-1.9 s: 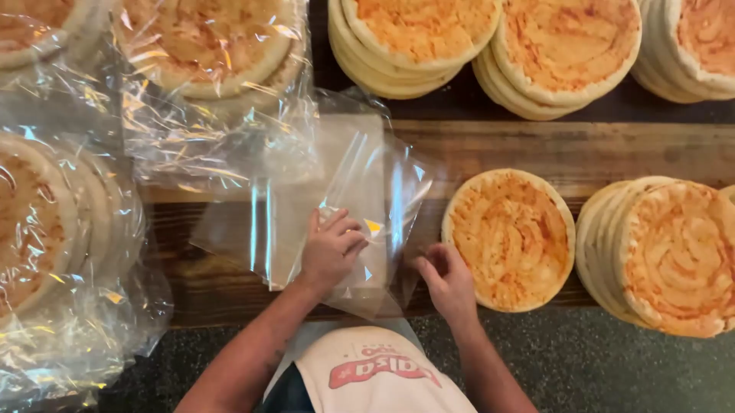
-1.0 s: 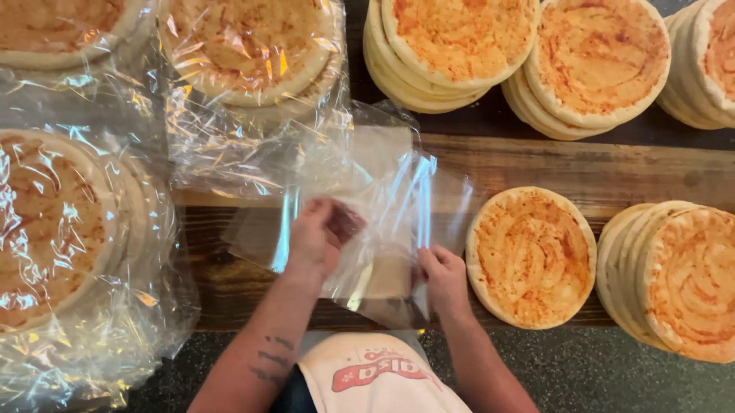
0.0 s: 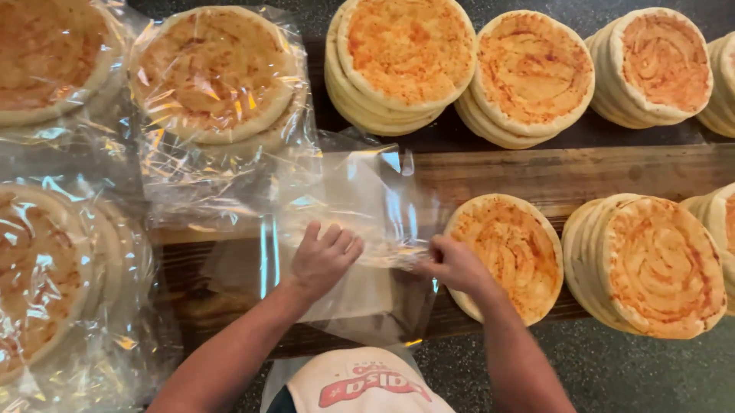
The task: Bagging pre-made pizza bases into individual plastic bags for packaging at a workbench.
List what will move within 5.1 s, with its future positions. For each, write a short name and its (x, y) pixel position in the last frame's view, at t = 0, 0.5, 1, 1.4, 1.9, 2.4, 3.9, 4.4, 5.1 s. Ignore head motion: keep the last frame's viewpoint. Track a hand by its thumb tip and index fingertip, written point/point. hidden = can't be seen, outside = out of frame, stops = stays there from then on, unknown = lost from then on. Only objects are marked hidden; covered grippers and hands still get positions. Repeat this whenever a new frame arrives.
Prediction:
sauced pizza base: (508, 257) (511, 280) (399, 307) (390, 277) (397, 264) (473, 285) (207, 74) stops
clear plastic bag: (367, 212) (373, 234) (394, 212) (387, 197) (392, 257) (454, 254) (210, 91) stops
clear plastic bag: hidden hidden hidden hidden hidden hidden (414, 234) (433, 228) (449, 237)
left hand: (353, 240)/(355, 243) (368, 205)/(362, 219) (393, 211)/(389, 217) (362, 225)/(366, 225) (325, 321)/(326, 317) (246, 258)/(248, 309) (382, 233)/(385, 203) (440, 266)/(433, 265) (449, 257)/(445, 255)
right hand: (420, 271)/(437, 263) (545, 249)/(538, 238) (460, 288)/(463, 278) (437, 224)/(446, 223) (472, 329)/(477, 332) (699, 216)/(682, 227) (476, 235)/(486, 222) (487, 267)/(481, 267) (457, 256)/(456, 256)

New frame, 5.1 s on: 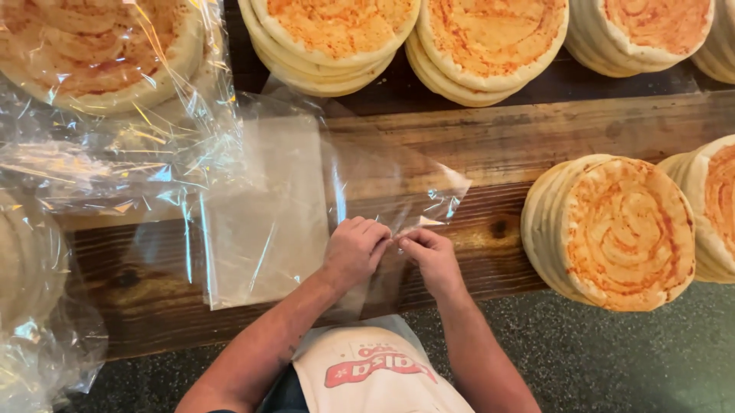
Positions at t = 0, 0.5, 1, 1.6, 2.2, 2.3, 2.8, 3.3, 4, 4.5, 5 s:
sauced pizza base: (335, 16) (335, 16) (335, 16) (335, 16) outside outside (350, 298) (337, 258) (330, 243) (115, 230) (152, 244)
clear plastic bag: (390, 218) (373, 218) (345, 199) (322, 201) (327, 187) (327, 195) (341, 176) (338, 167) (332, 231) (185, 273) (171, 259)
left hand: (389, 240)/(385, 238) (318, 183)/(325, 192) (253, 139)/(256, 131) (258, 245)/(272, 248) (308, 229)/(315, 228) (314, 218)/(311, 224) (336, 197)/(341, 200) (274, 204)/(275, 203) (252, 320)/(255, 325) outside (204, 312)/(166, 288)
right hand: (399, 239)/(397, 238) (413, 242)/(418, 263) (419, 182)/(432, 184) (372, 251)/(375, 235) (389, 24)/(405, 15) (418, 9)/outside (420, 294)/(433, 265) (412, 223)/(417, 225) (404, 325)/(403, 331) (349, 385)/(358, 371) (234, 207)/(189, 172)

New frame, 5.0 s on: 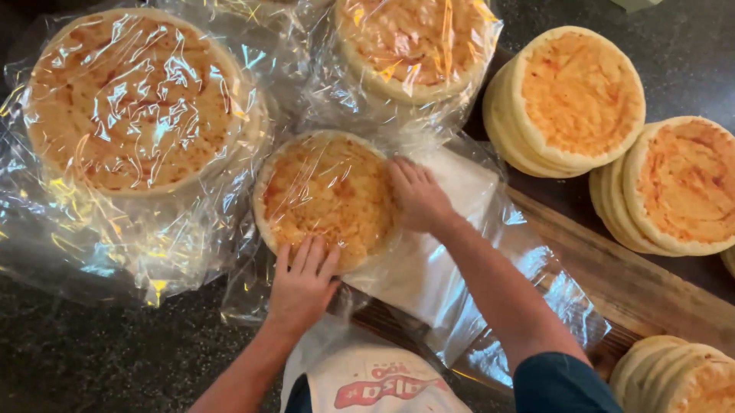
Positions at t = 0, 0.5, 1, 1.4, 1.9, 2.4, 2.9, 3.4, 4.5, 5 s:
sauced pizza base: (578, 95) (578, 95) (578, 95) (578, 95) (578, 95) (578, 95) (578, 95) (578, 95) (588, 90) (676, 112)
clear plastic bag: hidden hidden hidden hidden (543, 299) (539, 297) (528, 297) (539, 289) (498, 251) (486, 257)
stack of clear plastic bags: (425, 235) (426, 237) (453, 238) (504, 268) stops
left hand: (336, 281)/(338, 247) (318, 261)/(325, 245) (301, 247)/(311, 224) (387, 278)/(396, 247) (504, 276)/(527, 260) (550, 319)/(545, 317) (510, 315)/(527, 285) (530, 272)/(528, 274) (446, 287)/(453, 283) (466, 280)/(455, 280)
right hand: (400, 210)/(389, 164) (409, 208)/(406, 166) (389, 256)/(396, 231) (456, 263)/(461, 234) (579, 400)/outside (582, 366)/(580, 361) (552, 359)/(551, 364) (562, 340)/(547, 367) (617, 121)/(650, 110) (713, 161)/(723, 143)

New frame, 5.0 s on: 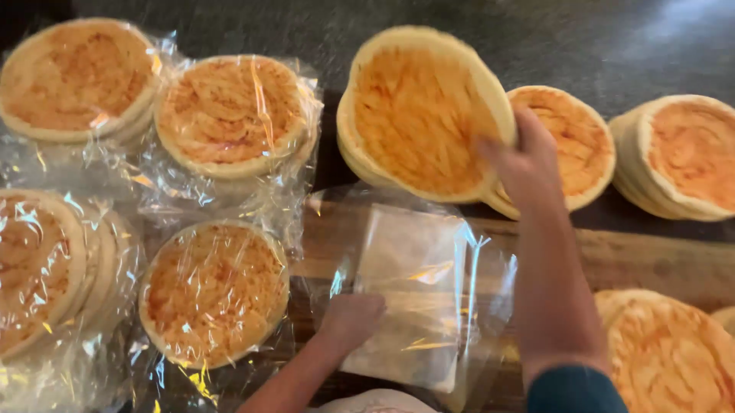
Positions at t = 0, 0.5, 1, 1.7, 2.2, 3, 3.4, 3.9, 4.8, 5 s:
sauced pizza base: (427, 115) (417, 385) (395, 362) (344, 314) (195, 328) (201, 293) stops
clear plastic bag: (396, 281) (417, 281) (402, 255) (361, 326) (207, 343) (198, 312) stops
left hand: (381, 311)/(373, 315) (392, 292)/(388, 297) (357, 299)/(362, 297) (126, 307)/(144, 317) (213, 404)/(203, 355) (445, 343)/(442, 340) (448, 350)/(448, 341) (462, 352)/(454, 350) (467, 343)/(467, 327) (412, 341)/(413, 311)
right hand: (481, 142)/(486, 122) (467, 410)/(480, 383) (458, 289)/(466, 288) (548, 393)/(538, 391) outside (484, 363)/(493, 363) (481, 331)/(477, 333) (479, 323)/(481, 327) (478, 330)/(474, 323) (476, 345)/(481, 346)

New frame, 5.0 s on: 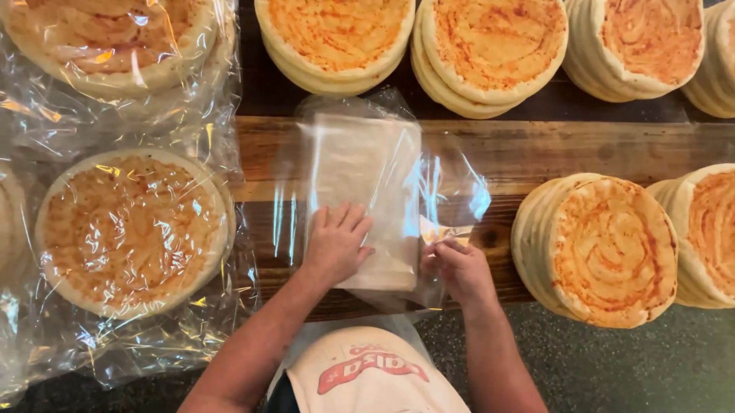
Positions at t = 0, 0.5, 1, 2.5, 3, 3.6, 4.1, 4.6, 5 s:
sauced pizza base: (335, 25) (335, 25) (335, 25) (339, 2) (404, 132) (333, 269) (340, 252) (340, 252) (339, 245)
clear plastic bag: (402, 212) (393, 217) (376, 203) (325, 156) (295, 173) (324, 162) (330, 177) (334, 197) (341, 248)
left hand: (371, 250)/(369, 222) (373, 215)/(372, 213) (363, 208)/(361, 175) (301, 210)/(310, 206) (327, 214)/(327, 211) (319, 205)/(321, 205) (255, 238)/(254, 231) (265, 256)/(262, 254) (274, 315)/(280, 298)
right hand: (432, 245)/(437, 244) (415, 216)/(413, 246) (406, 178)/(415, 186) outside (485, 174)/(516, 99) (384, 209)/(424, 163) (410, 231)/(417, 231) (415, 241)/(419, 240) (449, 323)/(449, 321)

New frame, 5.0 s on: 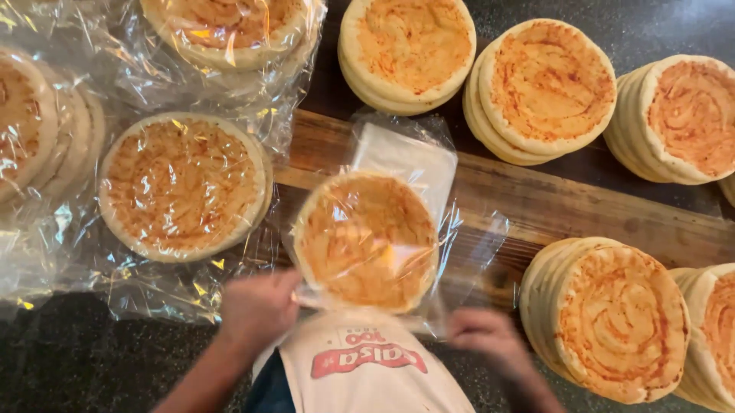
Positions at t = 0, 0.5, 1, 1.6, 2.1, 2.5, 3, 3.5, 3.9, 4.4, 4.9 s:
sauced pizza base: (366, 242) (328, 197) (182, 178) stops
clear plastic bag: (366, 247) (340, 191) (180, 199) stops
clear plastic bag: hidden hidden hidden (400, 231) (422, 232) (433, 234) (429, 228) (417, 234) (409, 226) (374, 193) (373, 209)
left hand: (290, 291)/(299, 278) (137, 129)/(120, 111) (159, 294)/(143, 261) (355, 278)/(361, 250) (418, 254)/(410, 252) (421, 264)/(428, 240) (429, 271)/(422, 248) (388, 212)/(390, 210) (408, 252)/(421, 227) (247, 169)/(266, 161) (344, 222)/(352, 210)
right hand: (451, 343)/(451, 341) (452, 178)/(531, 179) (282, 217)/(295, 212) (409, 221)/(416, 217) (472, 290)/(470, 292) (455, 266)/(456, 263) (446, 258)/(450, 269) (453, 277)/(446, 300) (421, 238)/(425, 238) (457, 253)/(475, 241) (448, 83)/(465, 63)

